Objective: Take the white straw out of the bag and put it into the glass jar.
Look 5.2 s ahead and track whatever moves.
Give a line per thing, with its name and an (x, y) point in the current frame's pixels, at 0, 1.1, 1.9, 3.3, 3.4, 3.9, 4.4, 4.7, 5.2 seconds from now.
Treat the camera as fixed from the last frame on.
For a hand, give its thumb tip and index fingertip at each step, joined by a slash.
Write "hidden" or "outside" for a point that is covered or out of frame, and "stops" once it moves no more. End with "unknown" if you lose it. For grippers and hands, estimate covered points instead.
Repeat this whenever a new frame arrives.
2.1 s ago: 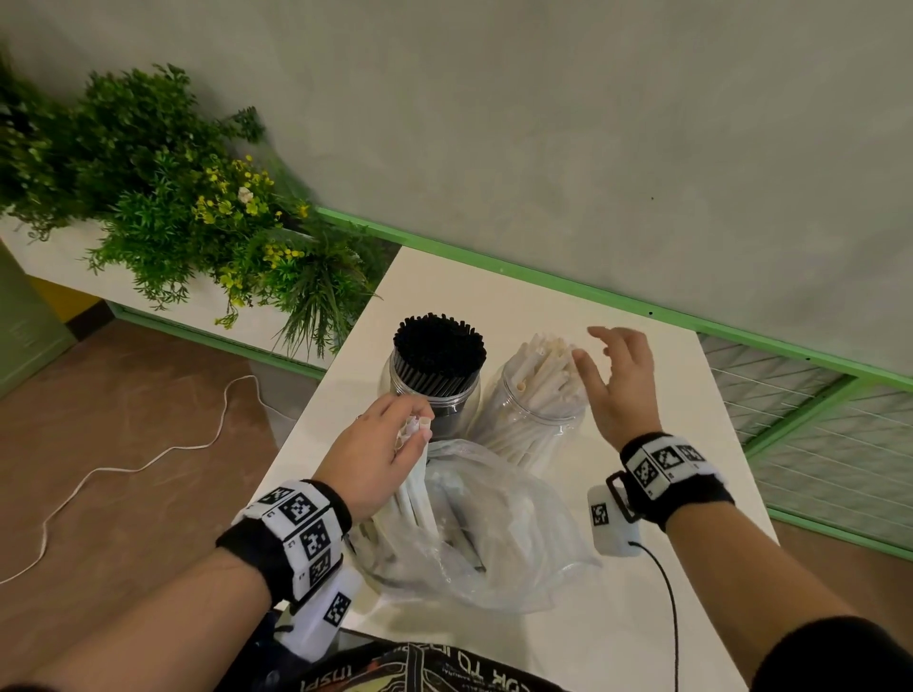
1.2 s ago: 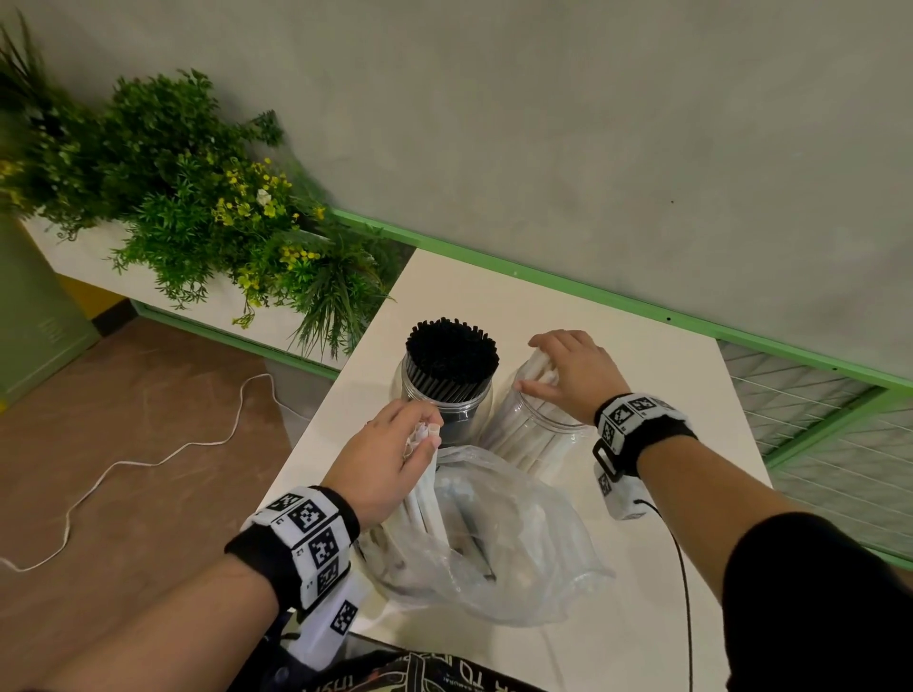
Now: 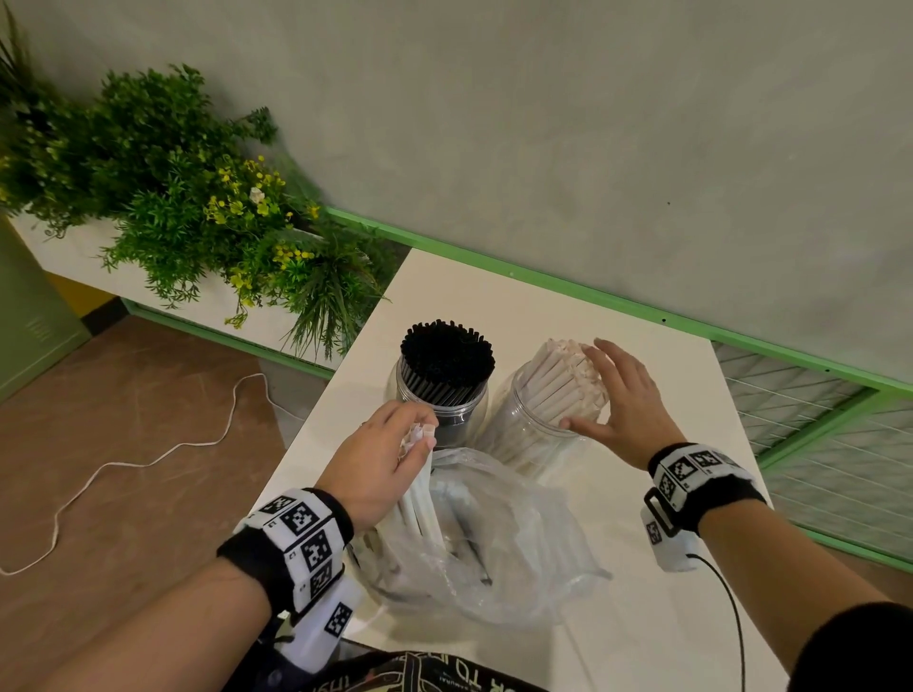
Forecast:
large bunch of white straws: (419, 488) (420, 487) (422, 491) (436, 490) (435, 491) (465, 490) (551, 426) (630, 344) (588, 361)
small bunch of white straws: hidden hidden hidden (401, 477) (400, 478) (396, 478) (430, 473) (434, 475) (441, 480)
left hand: (428, 439)/(435, 429) (428, 439)/(435, 430) (431, 441)/(438, 432) (424, 477)/(426, 462) (422, 478)/(426, 462) (424, 459)/(423, 463) (444, 447)/(452, 455) (456, 447)/(457, 458) (459, 451)/(463, 458)
right hand: (563, 418)/(587, 349) (511, 367)/(540, 332) (533, 341)/(548, 311) (429, 487)/(432, 440) (427, 488)/(429, 445) (457, 462)/(466, 443) (591, 374)/(637, 335) (679, 302)/(742, 267) (606, 317)/(640, 286)

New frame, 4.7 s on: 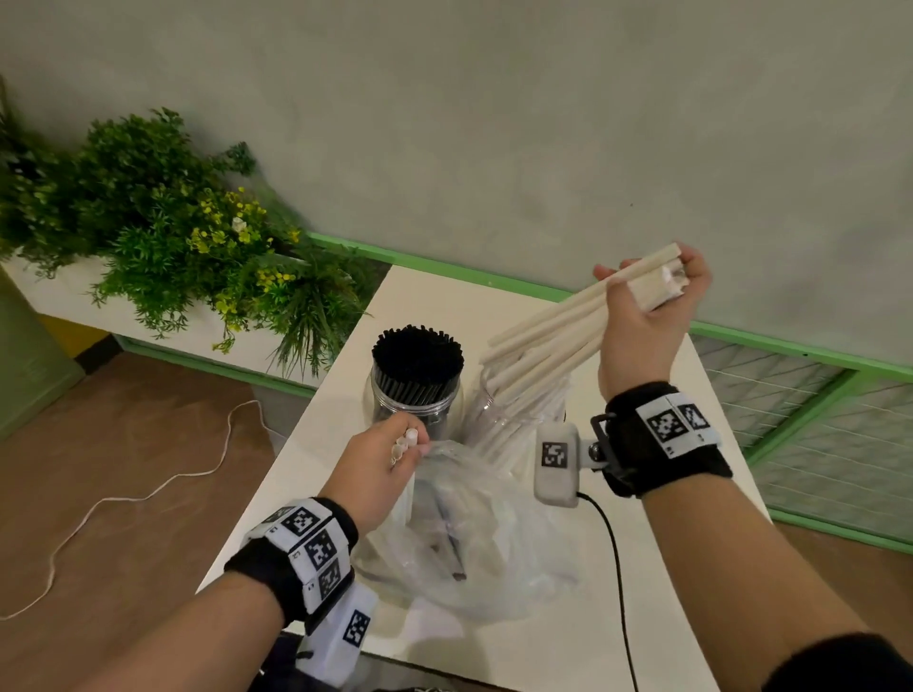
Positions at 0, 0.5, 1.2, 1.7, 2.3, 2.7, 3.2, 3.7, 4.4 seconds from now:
large bunch of white straws: (578, 328) (545, 350) (524, 385) hidden hidden hidden hidden hidden hidden
right hand: (619, 286)/(669, 248) (560, 307)/(585, 275) (542, 411)/(571, 356) (523, 360)/(541, 352) (560, 393)/(572, 345) (503, 388)/(496, 328) (489, 350)/(490, 317) (504, 349)/(504, 321) (416, 502)/(415, 425)

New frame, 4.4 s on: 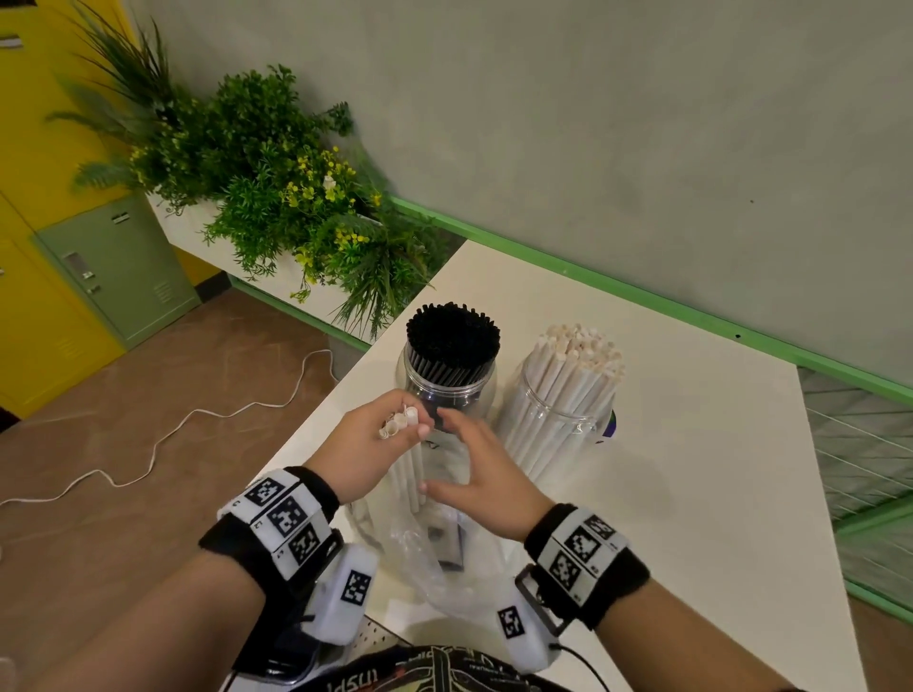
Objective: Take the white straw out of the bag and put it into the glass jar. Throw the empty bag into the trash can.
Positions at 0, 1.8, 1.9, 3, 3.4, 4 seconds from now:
small bunch of white straws: (408, 459) hidden (572, 379) hidden hidden hidden
clear plastic bag marked XL: (449, 549) (449, 549) (449, 549) (449, 549) (498, 538) (556, 549)

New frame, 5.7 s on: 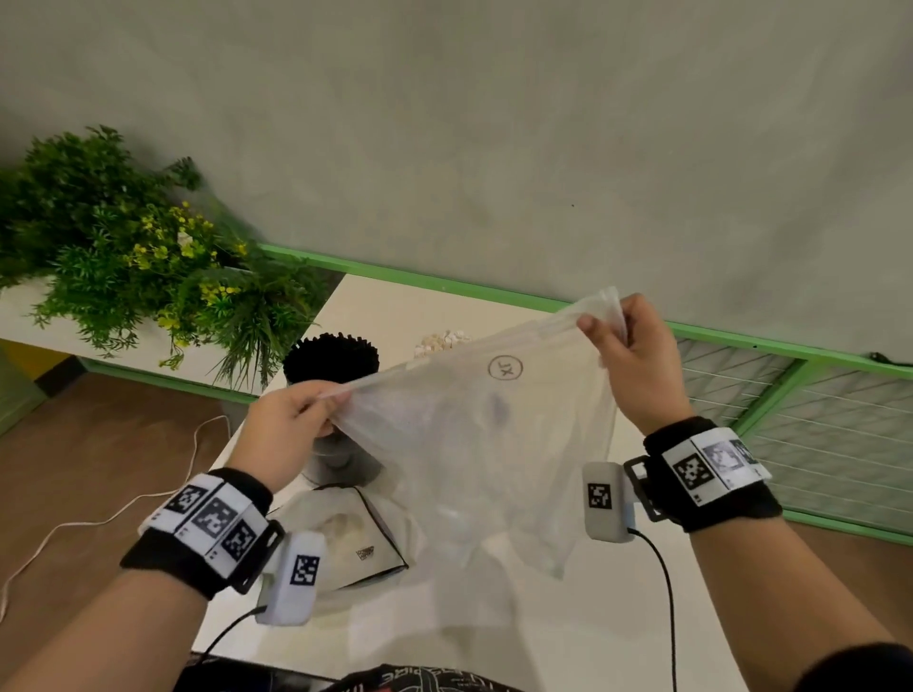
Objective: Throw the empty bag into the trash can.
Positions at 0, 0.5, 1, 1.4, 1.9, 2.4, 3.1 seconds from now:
clear plastic bag marked XL: (485, 435) (458, 416) (452, 422) (453, 384) (424, 416) (439, 423) (483, 432)
left hand: (340, 393)/(357, 397) (314, 326)/(354, 326) (277, 309)/(323, 316) (358, 392)/(356, 386) (322, 452)/(325, 470) (346, 444)/(356, 409) (381, 378)/(421, 351)
right hand: (581, 314)/(609, 336) (522, 447)/(529, 434) (546, 446)/(549, 452) (560, 431)/(550, 439) (550, 442)/(552, 444) (522, 468)/(511, 406) (549, 416)/(520, 400)

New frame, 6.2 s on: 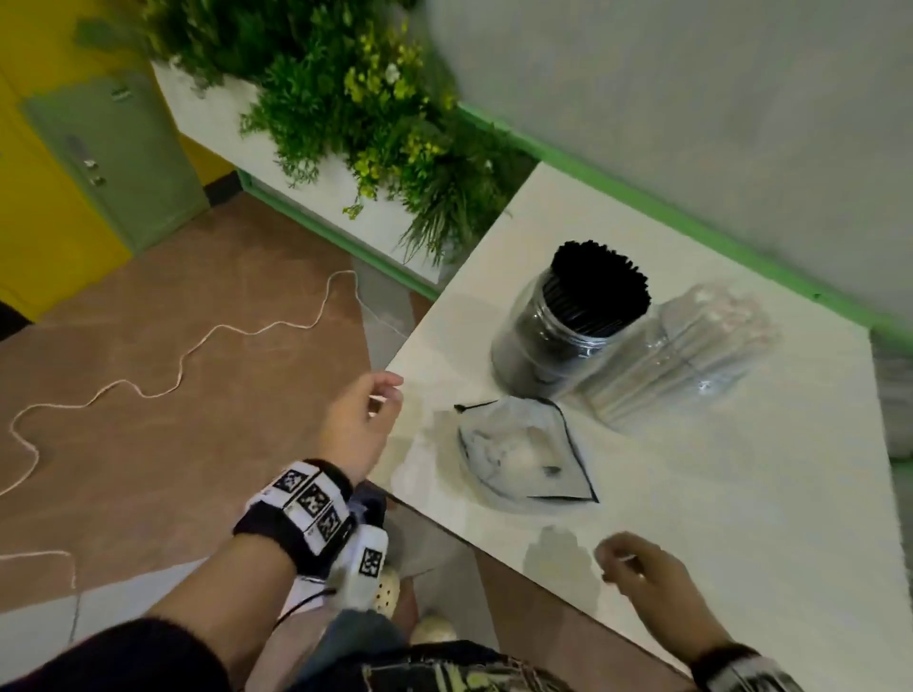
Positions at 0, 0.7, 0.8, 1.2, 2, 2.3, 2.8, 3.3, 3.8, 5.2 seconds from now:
frosted bag with black zipper: (524, 455) (544, 449) (559, 448) (653, 441) (707, 474) (737, 518) (827, 454) (824, 470) (675, 503) (664, 565)

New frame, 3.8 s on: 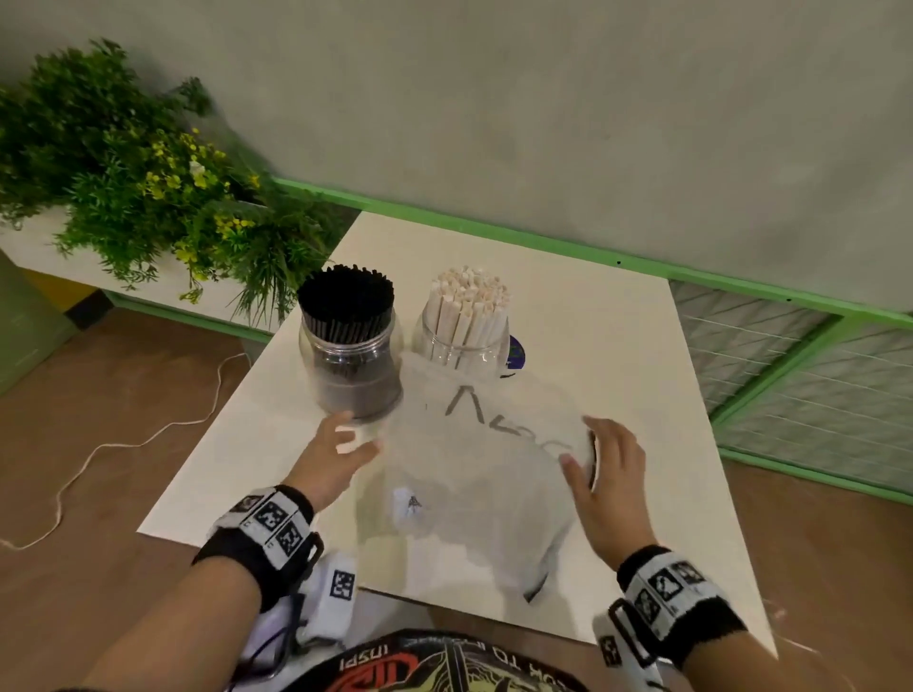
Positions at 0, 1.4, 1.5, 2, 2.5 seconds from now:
frosted bag with black zipper: (485, 471) (505, 533) (507, 532) (466, 504) (457, 498)
left hand: (382, 435)/(355, 412) (399, 573)/(408, 574) (393, 560)/(403, 559) (352, 498)/(347, 499) (423, 547)/(427, 518)
right hand: (566, 457)/(584, 422) (589, 526)/(589, 550) (594, 526)/(586, 542) (579, 506)/(588, 478) (481, 531)/(499, 466)

